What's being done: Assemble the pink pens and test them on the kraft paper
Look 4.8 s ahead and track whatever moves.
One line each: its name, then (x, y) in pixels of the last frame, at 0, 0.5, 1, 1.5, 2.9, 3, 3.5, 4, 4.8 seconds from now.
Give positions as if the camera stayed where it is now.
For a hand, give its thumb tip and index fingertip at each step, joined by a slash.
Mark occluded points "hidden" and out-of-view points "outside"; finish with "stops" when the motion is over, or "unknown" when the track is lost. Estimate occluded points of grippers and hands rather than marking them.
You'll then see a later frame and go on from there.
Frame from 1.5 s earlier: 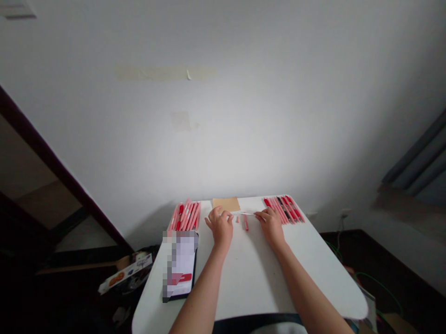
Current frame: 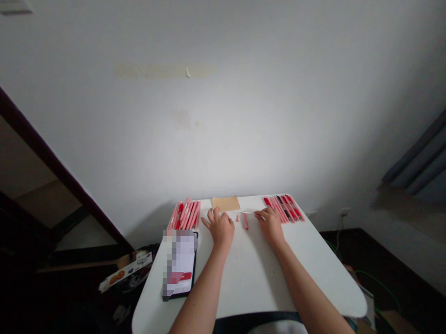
white pen refill: (249, 212) (248, 213) (244, 216) (243, 214) (232, 212) (232, 212) (235, 213) (239, 215) (239, 215)
left hand: (228, 219)/(229, 219) (230, 219)/(230, 215) (237, 219)/(237, 217) (236, 217)/(237, 217) (231, 222)/(229, 218) (232, 222)/(229, 218) (233, 220)/(231, 220) (218, 214)/(218, 210) (220, 216)/(221, 211)

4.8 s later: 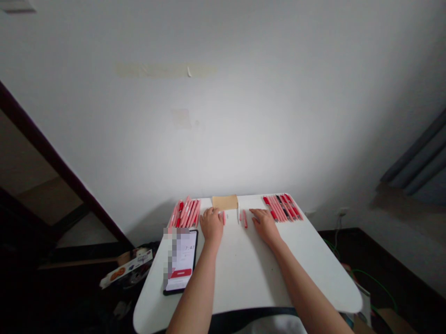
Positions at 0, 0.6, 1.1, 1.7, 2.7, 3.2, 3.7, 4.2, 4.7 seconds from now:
pink pen barrel: (224, 219) (224, 219) (224, 219) (224, 219) hidden hidden hidden hidden (231, 214)
left hand: (219, 215)/(220, 210) (218, 215)/(220, 210) (218, 215)/(219, 210) (217, 216)/(218, 210) (240, 219)/(239, 218) (240, 220)/(240, 219) (239, 219)/(240, 220) (239, 218)/(239, 219) (236, 214)/(237, 214)
right hand: (255, 218)/(249, 210) (247, 214)/(244, 209) (243, 216)/(240, 212) (244, 213)/(242, 210) (255, 216)/(253, 212) (256, 215)/(254, 211) (259, 216)/(252, 213) (258, 215)/(253, 216) (257, 212)/(253, 213)

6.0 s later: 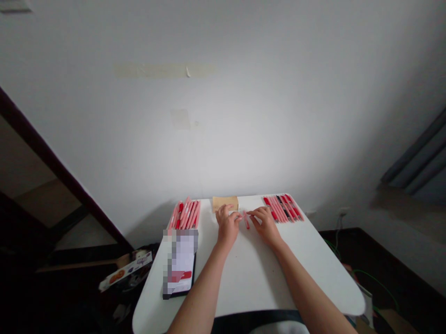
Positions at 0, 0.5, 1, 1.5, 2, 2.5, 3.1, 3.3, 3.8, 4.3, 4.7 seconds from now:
pink pen cap: (247, 223) (247, 223) (247, 223) (247, 223) (247, 223) (247, 223) (248, 220) (248, 220) (249, 213) stops
small pink pen tip: (246, 213) (246, 216) (246, 217) (246, 216) (246, 216) (243, 213) (241, 212) (240, 212) (237, 212) (241, 214) hidden

